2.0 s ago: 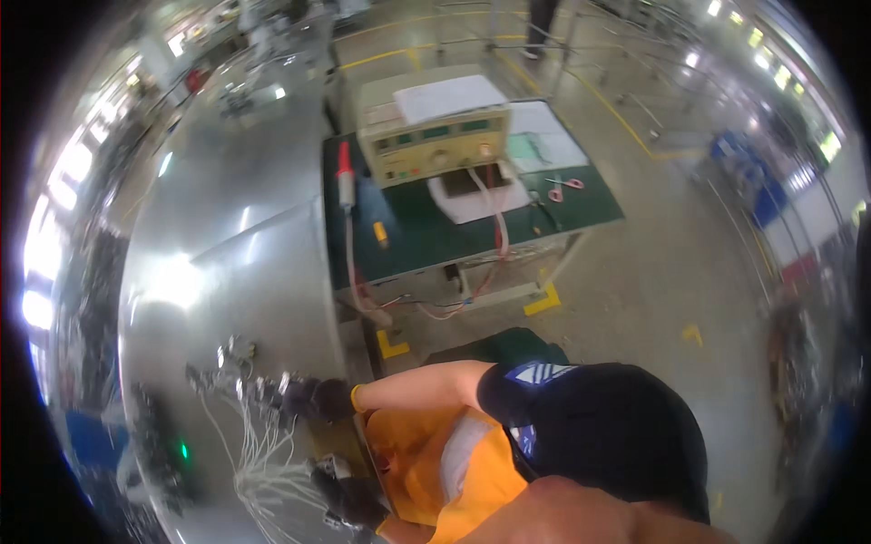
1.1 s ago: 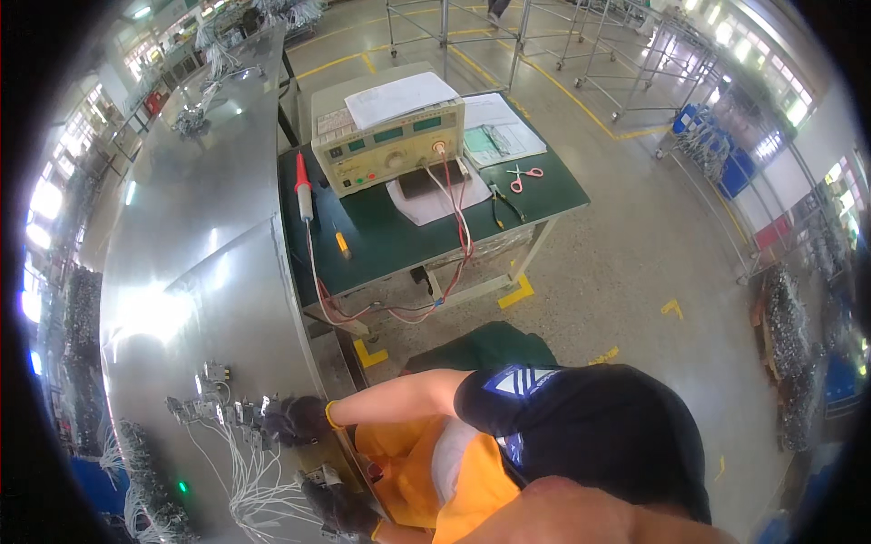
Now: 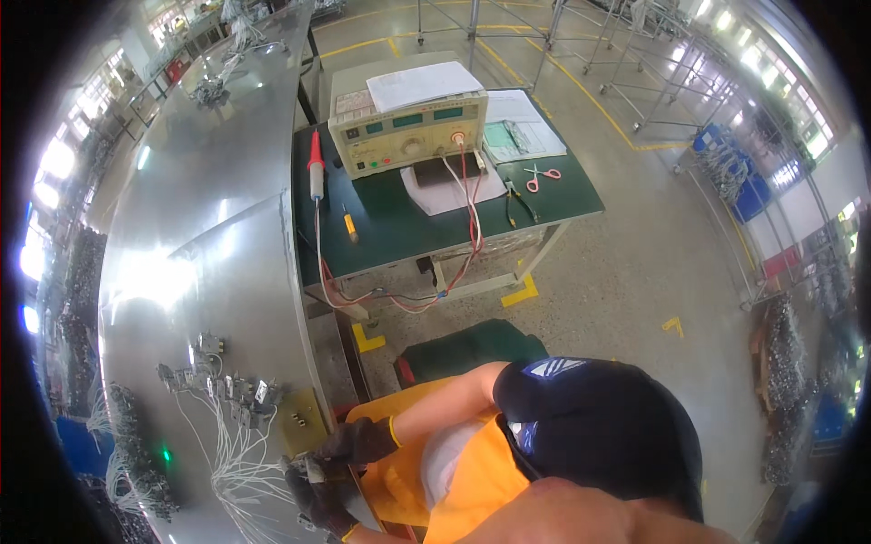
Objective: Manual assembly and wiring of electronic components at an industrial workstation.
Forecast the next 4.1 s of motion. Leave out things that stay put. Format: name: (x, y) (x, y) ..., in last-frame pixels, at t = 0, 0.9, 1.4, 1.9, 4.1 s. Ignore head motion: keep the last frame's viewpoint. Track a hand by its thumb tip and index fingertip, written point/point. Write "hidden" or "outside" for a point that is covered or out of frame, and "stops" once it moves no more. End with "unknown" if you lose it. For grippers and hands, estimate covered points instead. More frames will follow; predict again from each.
left hand: (311, 465)/(291, 458) (316, 474)/(295, 469) (315, 474)/(294, 469) (336, 473)/(312, 470) (325, 464)/(303, 465)
right hand: (341, 468)/(320, 461) (359, 475)/(332, 472) (349, 476)/(328, 472) (354, 470)/(332, 468) (328, 449)/(331, 460)

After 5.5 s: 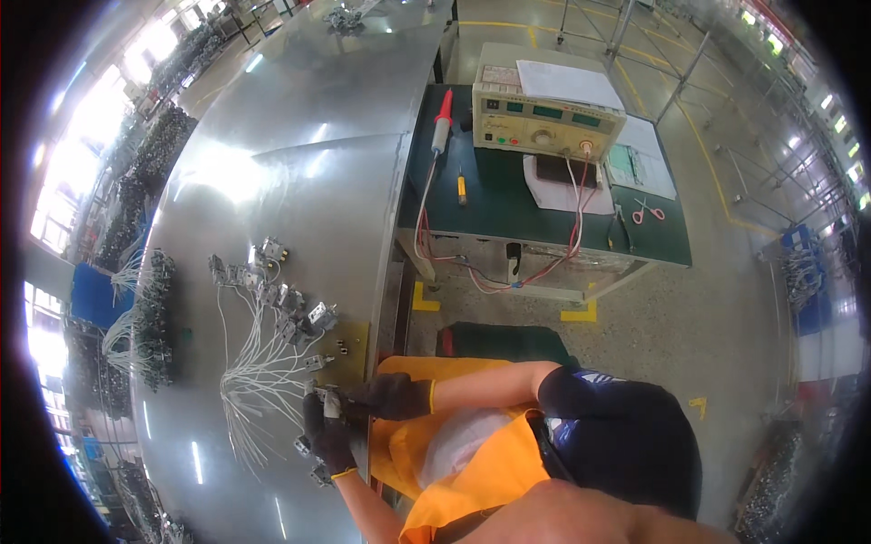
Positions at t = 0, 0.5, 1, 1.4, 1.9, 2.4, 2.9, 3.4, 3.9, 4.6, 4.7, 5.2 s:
bundle of white wires with metal thermostats: (269, 354) (272, 351) (262, 366) (262, 356) (269, 353) (267, 356) (272, 355) (254, 361) (260, 365) (258, 363) stops
small black knob tool with metal shaft: (359, 400) (360, 401) (362, 402) (362, 402) (362, 403) hidden hidden hidden (369, 390) (374, 384) (371, 389) (374, 399)
left hand: (327, 398)/(315, 386) (346, 411)/(323, 402) (339, 398)/(326, 389) (348, 380)/(324, 379) (339, 400)/(315, 389) (330, 388)/(312, 378) (335, 391)/(314, 383) (339, 375)/(321, 373) (354, 394)/(316, 393) (342, 387)/(310, 384) (345, 390)/(316, 380) (339, 383)/(314, 378)
right hand: (362, 409)/(340, 398) (369, 412)/(343, 401) (365, 416)/(345, 406) (358, 398)/(351, 396) (363, 394)/(354, 407) (352, 357)/(346, 361) (366, 403)/(354, 394) (370, 395)/(355, 399) (371, 380)/(361, 388) (380, 378)/(370, 375) (376, 386)/(367, 381) (368, 398)/(361, 400)

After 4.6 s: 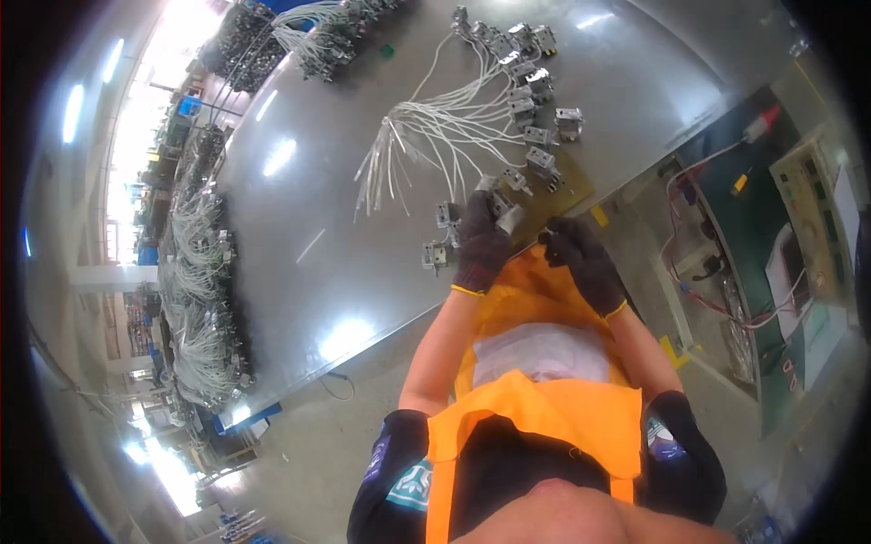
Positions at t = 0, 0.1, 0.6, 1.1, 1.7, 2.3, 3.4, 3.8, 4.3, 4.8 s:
small black knob tool with metal shaft: (547, 237) (539, 237) (532, 246) (525, 256) (486, 241) hidden (531, 230) stops
left hand: (518, 210)/(493, 180) (518, 215)/(499, 182) (519, 205)/(498, 178) (464, 269)/(442, 212) (474, 267)/(455, 217) (501, 243)/(491, 203) (505, 213)/(499, 199) (508, 213)/(497, 196) (522, 202)/(508, 190) (519, 215)/(509, 194)
right hand: (558, 238)/(551, 226) (547, 240)/(541, 227) (528, 241)/(519, 236) (543, 247)/(527, 251) (510, 229)/(491, 223) (532, 221)/(521, 210) (531, 241)/(525, 224) (512, 244)/(508, 225) (529, 233)/(521, 218) (526, 242)/(521, 231)

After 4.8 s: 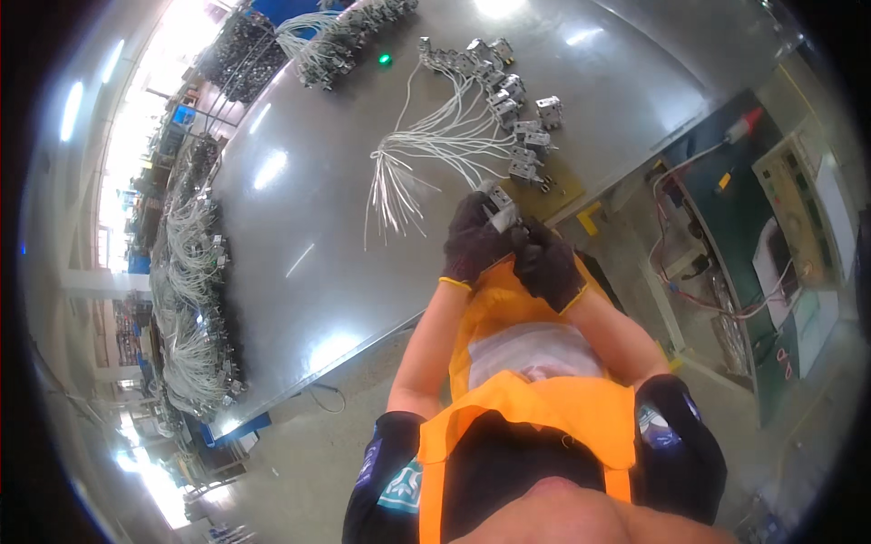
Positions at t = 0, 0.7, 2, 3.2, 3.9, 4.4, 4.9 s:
bundle of white wires with metal thermostats: (452, 131) (460, 137) (456, 126) (455, 121) (469, 113) (471, 117) (494, 112)
small black knob tool with metal shaft: (523, 234) (531, 229) (522, 181) (511, 239) (727, 198) (738, 203) (738, 203)
left hand: (511, 215)/(502, 197) (511, 214)/(494, 184) (494, 217)/(474, 190) (486, 210)/(481, 189) (338, 93)/(309, 77) (387, 153)/(399, 156) (391, 135)/(406, 136)
right hand: (518, 243)/(514, 233) (536, 235)/(528, 224) (537, 180)/(523, 176) (513, 236)/(506, 238) (722, 192)/(743, 184) (766, 268)/(793, 260) (773, 276)/(800, 270)

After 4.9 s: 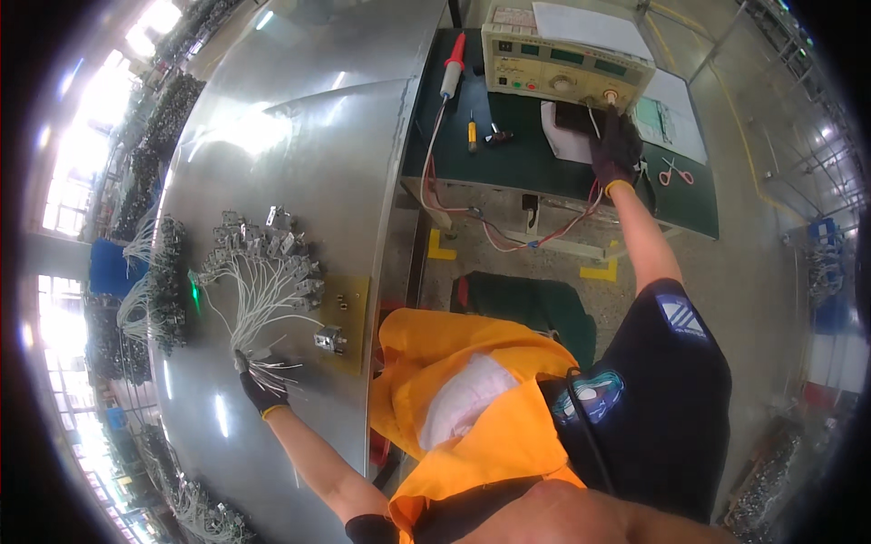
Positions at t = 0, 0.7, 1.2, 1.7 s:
bundle of white wires with metal thermostats: (265, 290) (230, 313) (245, 300) (217, 321)
left hand: (237, 354)/(247, 343) (171, 326)/(171, 316) (198, 350)/(149, 326) (166, 319)/(158, 300)
right hand: (594, 139)/(610, 106) (201, 246)/(175, 179) (182, 326)/(173, 313) (200, 317)/(172, 242)

